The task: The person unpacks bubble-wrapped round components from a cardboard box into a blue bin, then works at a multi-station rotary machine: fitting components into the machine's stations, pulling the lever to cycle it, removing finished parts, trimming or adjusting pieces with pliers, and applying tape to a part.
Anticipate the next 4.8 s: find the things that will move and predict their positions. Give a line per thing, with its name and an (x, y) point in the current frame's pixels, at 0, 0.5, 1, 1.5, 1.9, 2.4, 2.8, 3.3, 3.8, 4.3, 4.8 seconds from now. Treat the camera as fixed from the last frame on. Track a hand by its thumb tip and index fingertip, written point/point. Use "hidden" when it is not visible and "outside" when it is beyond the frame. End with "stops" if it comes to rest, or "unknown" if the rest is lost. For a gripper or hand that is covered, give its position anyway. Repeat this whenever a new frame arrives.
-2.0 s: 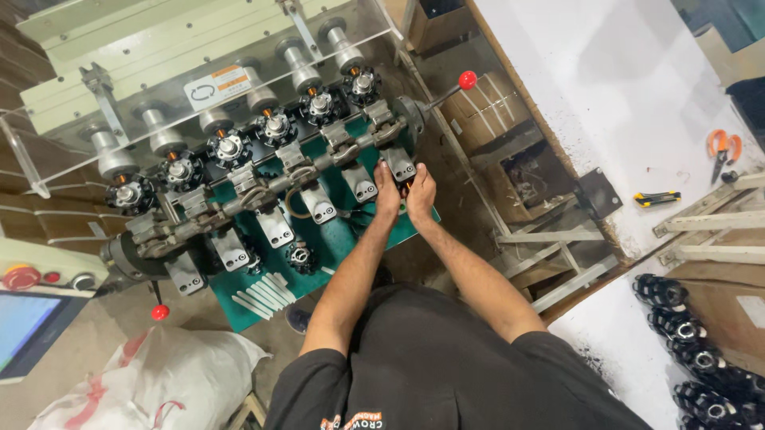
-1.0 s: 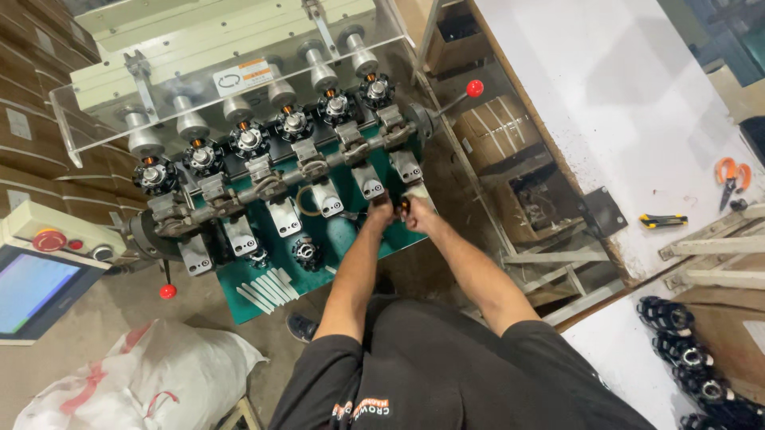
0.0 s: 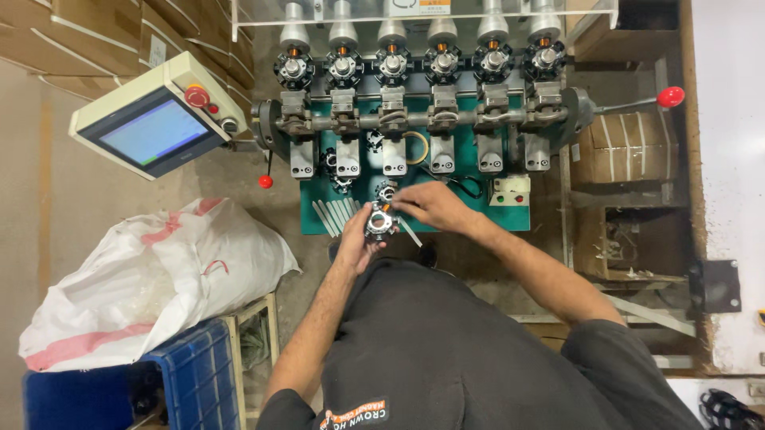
black stator with copper winding: (380, 223) (373, 219) (371, 208) (372, 209) (372, 188) (368, 220) (369, 233) (364, 224) (373, 211) (380, 198) (396, 206)
black stator with taped winding: (386, 192) (386, 192) (386, 192) (386, 192) (386, 192) (386, 192) (386, 192) (386, 192) (386, 192) (386, 192) (399, 220)
white tape strip: (410, 233) (410, 233) (410, 233) (410, 233) (410, 235) (410, 237) (406, 220) (386, 222) (386, 219) hidden hidden
left hand: (367, 204)/(384, 207) (366, 201)/(382, 209) (364, 192)/(383, 201) (365, 193)/(383, 202) (381, 189)/(375, 173) (370, 220)/(370, 217) (378, 243)/(368, 222) (375, 226)/(383, 213) (382, 234)/(380, 192) (393, 208)/(385, 195) (409, 208)/(403, 199)
right hand: (399, 208)/(395, 202) (389, 205)/(383, 200) (397, 203)/(395, 199) (396, 208)/(390, 199) (387, 215)/(384, 211) (419, 239)/(419, 246) (403, 218)/(403, 225) (404, 223)/(405, 229) (397, 234)/(396, 211) (391, 208)/(397, 207) (407, 194)/(398, 206)

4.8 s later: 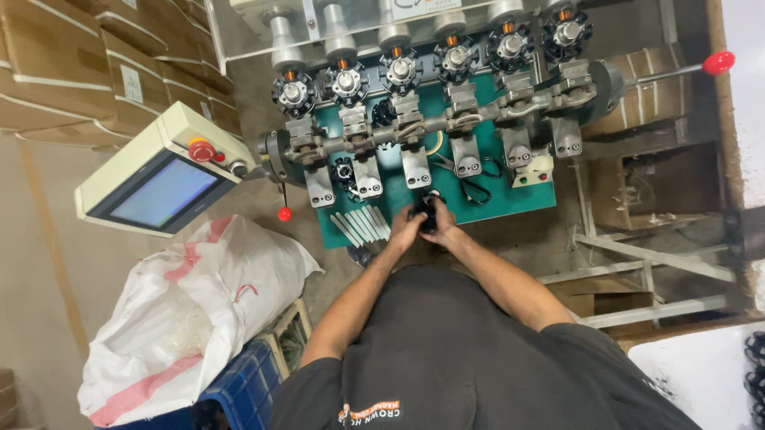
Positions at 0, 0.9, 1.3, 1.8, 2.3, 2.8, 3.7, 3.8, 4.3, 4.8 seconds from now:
black stator with copper winding: (423, 213) outside outside outside hidden hidden hidden hidden hidden hidden
black stator with taped winding: (427, 223) outside hidden hidden hidden hidden hidden hidden hidden hidden
black unwound stator core: hidden (407, 197) (430, 176) (424, 225) (476, 209) (563, 147) (556, 152) stops
black unwound stator core: hidden hidden hidden hidden hidden (407, 169) (407, 169) (407, 166) (464, 191) (501, 160)
left hand: (431, 205)/(422, 195) (416, 195)/(397, 161) (431, 183)/(412, 150) (424, 229)/(415, 216) (434, 191)/(441, 198) (528, 131)/(568, 133) (506, 155)/(502, 149) (452, 165)/(446, 144) (448, 168)/(473, 188) (483, 133)/(519, 138)
right hand: (426, 189)/(417, 202) outside (639, 276)/(638, 270) (428, 234)/(417, 219) (473, 217)/(471, 224) (542, 165)/(543, 166) (543, 179)/(540, 175) (533, 192)/(522, 186) (471, 199)/(473, 179) (497, 176)/(491, 176)

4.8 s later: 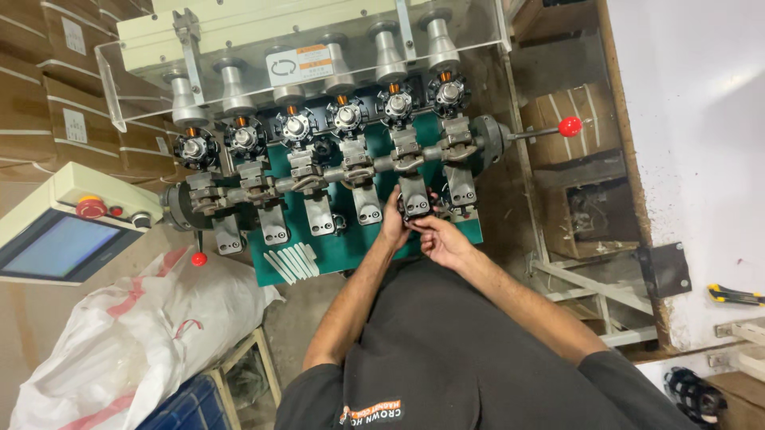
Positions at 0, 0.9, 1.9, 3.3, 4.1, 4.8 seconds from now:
black unwound stator core: (337, 223) (362, 231) (367, 217) stops
black unwound stator core: hidden hidden hidden (342, 254) (319, 227) (319, 227)
black unwound stator core: hidden hidden hidden (310, 203) (347, 254) (359, 250)
left hand: (397, 180)/(432, 184) (345, 225)/(367, 213) (353, 190)/(341, 177) (324, 224)/(334, 231) (365, 245)/(373, 236) (356, 226)/(358, 235)
right hand: (418, 219)/(413, 218) (377, 236)/(370, 242) (410, 252)/(404, 251) (360, 254)/(358, 257) (374, 268)/(369, 268) (370, 262)/(370, 241)

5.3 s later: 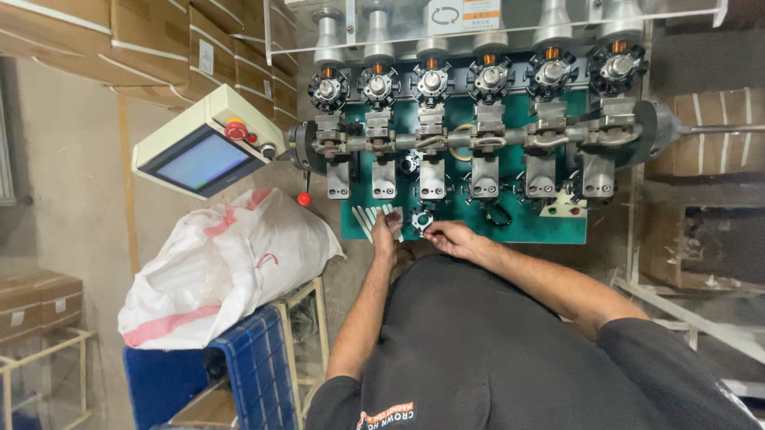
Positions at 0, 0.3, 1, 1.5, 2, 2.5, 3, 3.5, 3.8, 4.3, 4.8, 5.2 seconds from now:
black unwound stator core: (422, 220) (385, 193) stops
black unwound stator core: (411, 161) (411, 161) (415, 194) (417, 218) (344, 194) stops
roll of masking tape: (465, 142) (465, 142) (465, 142) (465, 142) (465, 142) (465, 142) (465, 141) (413, 198) (402, 232) (389, 239) (425, 279) (423, 268)
white tape strip: hidden hidden hidden hidden hidden hidden hidden hidden hidden hidden (419, 256) (422, 231)
left hand: (378, 200)/(397, 203) (374, 171)/(405, 170) (388, 146)/(414, 144) (425, 199)/(430, 202) (334, 175)/(366, 173) (342, 173)/(370, 176) (404, 256)/(408, 239) (372, 212)/(393, 215) (377, 215)/(390, 201) (375, 221)/(378, 221) (427, 244)/(424, 244) (432, 198)/(424, 187)
right hand: (421, 224)/(420, 227) (393, 203)/(391, 203) (442, 247)/(439, 244) (419, 222)/(421, 225) (360, 206)/(358, 206) (403, 227)/(406, 214) (445, 151)/(440, 120) (417, 215)/(409, 201) (423, 246)/(415, 240) (405, 258)/(398, 251) (421, 256)/(427, 256) (427, 236)/(424, 238)

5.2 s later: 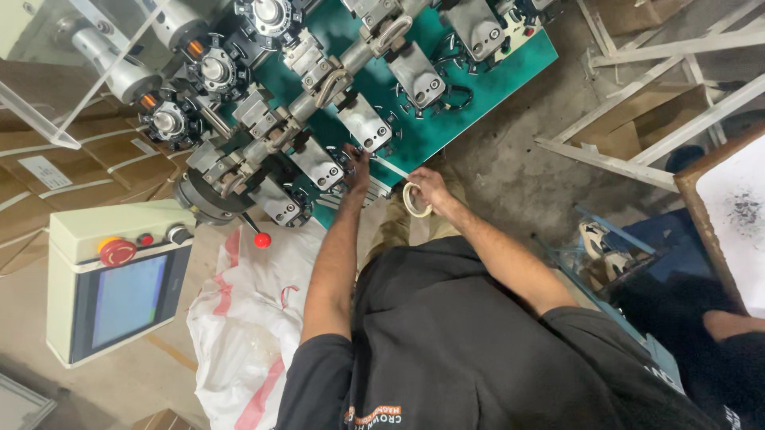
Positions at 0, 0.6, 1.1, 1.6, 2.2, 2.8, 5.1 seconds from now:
roll of masking tape: (417, 198) (414, 195) (409, 201) (409, 196) (420, 204) (404, 200) (349, 106)
left hand: (372, 127)/(358, 122) (415, 180)/(405, 179) (374, 147)/(360, 150) (409, 183)/(402, 185) (392, 172)/(381, 170) (374, 173)/(365, 169) (225, 153)/(237, 139)
right hand: (398, 167)/(396, 171) (408, 182)/(389, 176) (392, 169)/(391, 172) (400, 188)/(396, 176) (401, 182)/(394, 184) (395, 193)/(392, 180) outside

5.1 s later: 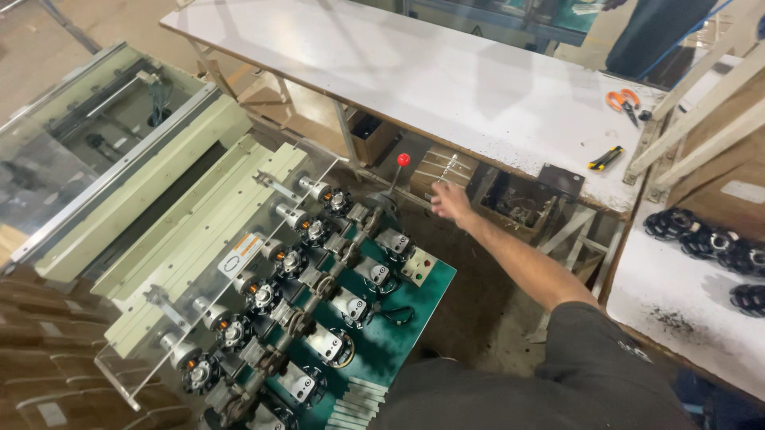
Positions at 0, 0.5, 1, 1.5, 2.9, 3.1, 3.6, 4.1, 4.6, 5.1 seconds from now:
left hand: (240, 419)/(251, 406) outside outside outside stops
right hand: (430, 182)/(431, 187) (369, 172)/(381, 164) (394, 178)/(392, 164) (394, 176)/(393, 162) (393, 182)/(398, 165) stops

